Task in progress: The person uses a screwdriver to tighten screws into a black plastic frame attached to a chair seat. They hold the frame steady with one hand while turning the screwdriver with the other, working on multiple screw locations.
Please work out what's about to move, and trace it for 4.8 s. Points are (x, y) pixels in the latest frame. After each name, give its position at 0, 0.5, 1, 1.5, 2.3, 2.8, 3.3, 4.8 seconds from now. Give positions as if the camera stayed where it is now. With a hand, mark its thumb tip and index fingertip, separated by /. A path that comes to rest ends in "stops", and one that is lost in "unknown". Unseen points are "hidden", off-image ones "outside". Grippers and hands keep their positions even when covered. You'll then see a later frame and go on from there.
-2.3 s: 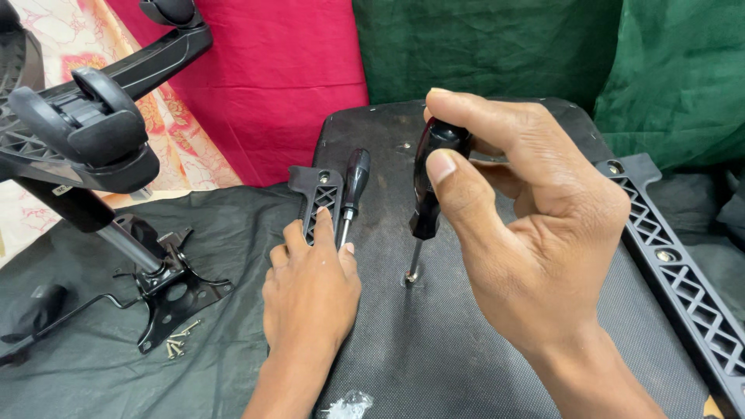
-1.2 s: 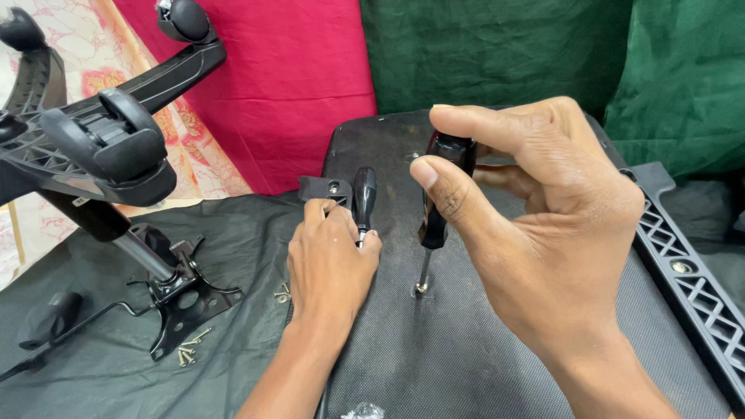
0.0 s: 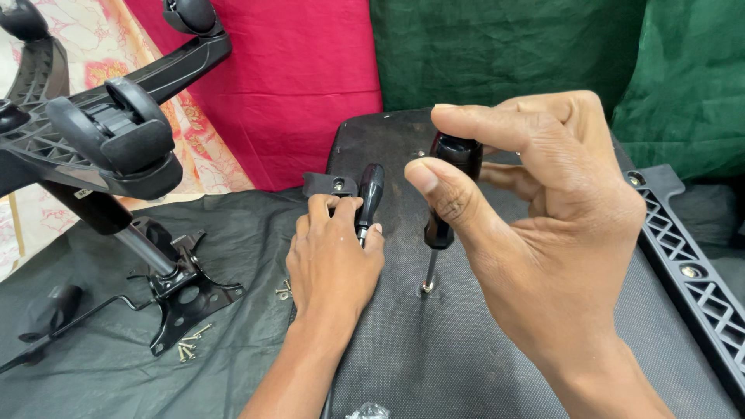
black-handled screwdriver: (441, 212) (445, 212) (451, 210) (452, 216) (452, 225) (433, 220) (429, 215) (432, 207)
right hand: (420, 154)/(440, 103) (426, 155)/(454, 98) (434, 165)/(462, 109) (434, 171)/(469, 104) (435, 179)/(466, 124) (404, 171)/(437, 117) (398, 166)/(426, 106) (440, 156)/(456, 100)

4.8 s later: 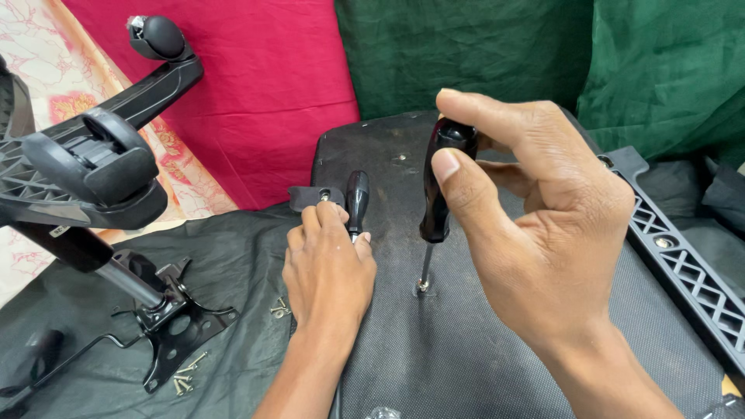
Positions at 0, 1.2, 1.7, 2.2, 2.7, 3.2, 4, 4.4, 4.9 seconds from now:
black-handled screwdriver: (438, 206) (444, 208) (439, 206) (422, 203) (416, 209) (432, 202) (424, 205) (405, 205) (399, 208)
right hand: (441, 155)/(452, 100) (422, 149)/(453, 100) (413, 149)/(437, 101) (398, 148)/(420, 99) (396, 161)/(414, 105) (422, 162)/(434, 106) (397, 153)/(416, 107) (401, 167)/(402, 114) (392, 175)/(386, 127)

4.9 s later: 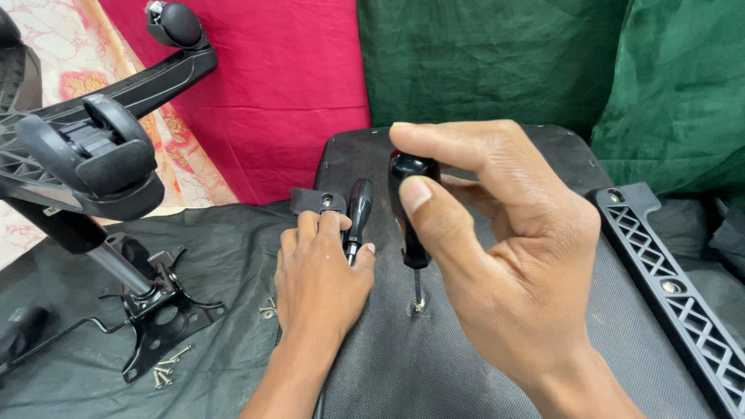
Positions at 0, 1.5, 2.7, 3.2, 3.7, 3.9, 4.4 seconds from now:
black-handled screwdriver: (414, 229) (434, 227) (429, 227) (416, 223) (412, 221) (409, 222) (418, 227)
right hand: (411, 194)/(410, 144) (419, 174)/(442, 122) (417, 176)/(446, 117) (404, 172)/(428, 121) (408, 170)/(415, 118) (397, 164)/(412, 121) (397, 165)/(419, 121)

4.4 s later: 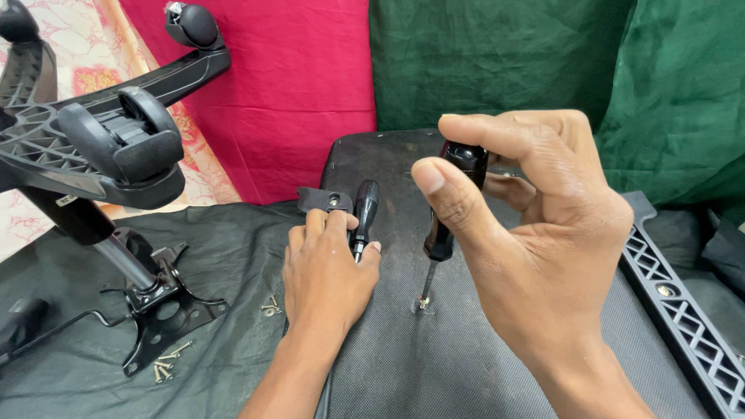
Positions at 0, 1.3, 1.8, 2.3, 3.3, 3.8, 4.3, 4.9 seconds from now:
black-handled screwdriver: (443, 226) (451, 218) (459, 213) (459, 211) (445, 213) (424, 216) stops
left hand: (375, 247)/(349, 217) (375, 246)/(349, 218) (373, 245)/(347, 218) (424, 317)/(419, 301) (428, 313)/(410, 302) (430, 318)/(420, 302) (430, 318)/(415, 306) (436, 318)/(414, 306)
right hand: (425, 164)/(450, 121) (459, 163)/(460, 122) (479, 154)/(489, 112) (479, 149)/(484, 103) (438, 167)/(464, 108) (413, 178)/(438, 118) (397, 173)/(426, 108) (415, 167)/(430, 108)

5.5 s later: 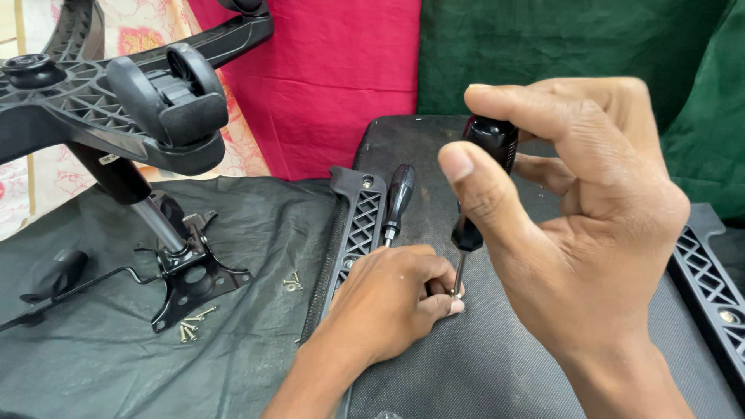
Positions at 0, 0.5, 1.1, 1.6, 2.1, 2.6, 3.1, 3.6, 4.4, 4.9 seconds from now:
black-handled screwdriver: (471, 211) (479, 205) (485, 208) (490, 202) (498, 204) (497, 207) (495, 204) (498, 205) (488, 205) (488, 205)
left hand: (459, 307)/(444, 294) (472, 303)/(441, 293) (466, 309)/(452, 300) (463, 304)/(461, 292) (469, 304)/(443, 298) (472, 311)/(452, 296) (469, 305)/(453, 291) (468, 305)/(456, 292) (469, 314)/(462, 287) (469, 306)/(448, 296)
right hand: (455, 149)/(481, 93) (441, 158)/(487, 85) (479, 162)/(505, 100) (489, 157)/(512, 93) (508, 150)/(520, 91) (499, 155)/(507, 95) (485, 159)/(499, 86) (495, 176)/(500, 99) (474, 175)/(493, 92) (484, 153)/(496, 88)

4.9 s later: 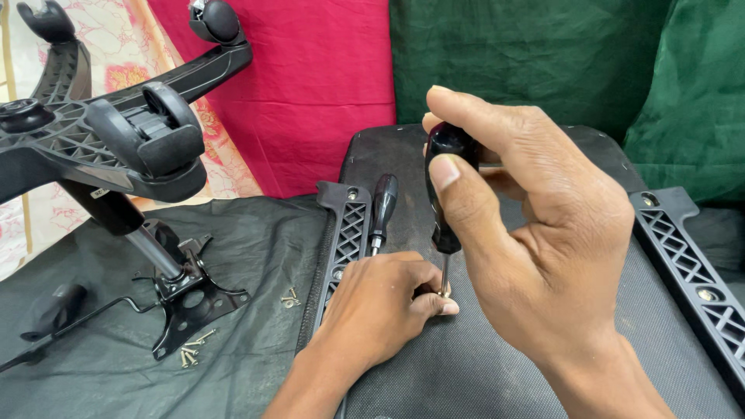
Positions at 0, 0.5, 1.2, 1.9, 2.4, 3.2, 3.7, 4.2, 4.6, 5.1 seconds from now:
black-handled screwdriver: (446, 212) (446, 211) (427, 212) (435, 213) (421, 215) (419, 208) (411, 206) (408, 209) (398, 216) (419, 221)
right hand: (438, 162)/(442, 102) (443, 172)/(447, 113) (383, 187)/(411, 119) (430, 168)/(447, 119) (416, 165)/(421, 119) (408, 177)/(409, 118) (398, 188)/(403, 125) (395, 172)/(411, 114) (373, 180)/(390, 123) (388, 172)/(414, 113)

